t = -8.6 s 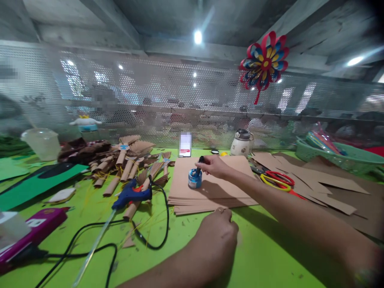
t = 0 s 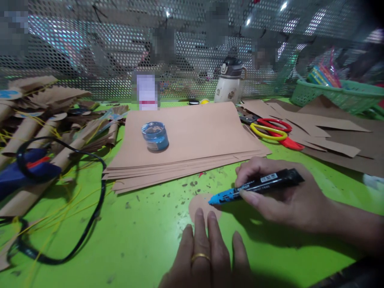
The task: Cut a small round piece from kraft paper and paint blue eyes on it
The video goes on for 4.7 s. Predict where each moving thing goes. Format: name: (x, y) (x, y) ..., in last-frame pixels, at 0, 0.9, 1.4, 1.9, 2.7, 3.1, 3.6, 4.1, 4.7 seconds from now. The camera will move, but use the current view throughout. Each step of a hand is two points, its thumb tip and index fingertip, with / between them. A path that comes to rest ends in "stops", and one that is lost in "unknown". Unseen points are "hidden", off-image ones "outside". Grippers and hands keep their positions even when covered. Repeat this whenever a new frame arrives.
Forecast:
black marker with blue paint-covered tip: (255, 186) (257, 186) (254, 185) (260, 174) (245, 190) (246, 195) stops
right hand: (244, 194)/(241, 194) (244, 194)/(242, 194) (243, 192)/(242, 192) (244, 178)/(244, 175) (239, 195)/(232, 191) (242, 203)/(234, 203) (243, 206)/(235, 205) (242, 201)/(236, 201) (239, 201)/(233, 200)

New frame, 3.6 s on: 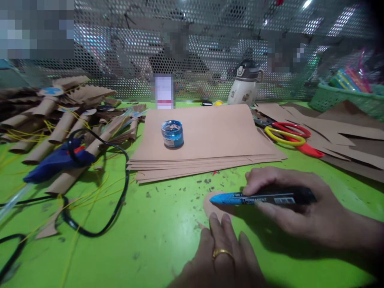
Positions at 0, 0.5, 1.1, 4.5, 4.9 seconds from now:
right hand: (258, 205)/(251, 203) (257, 200)/(251, 199) (255, 200)/(248, 198) (256, 198)/(248, 196) (257, 197)/(250, 196)

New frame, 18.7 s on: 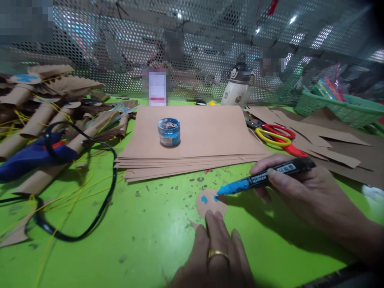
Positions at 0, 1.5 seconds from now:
black marker with blue paint-covered tip: (265, 177) (259, 184)
right hand: (262, 174)/(253, 176) (254, 187)/(249, 185)

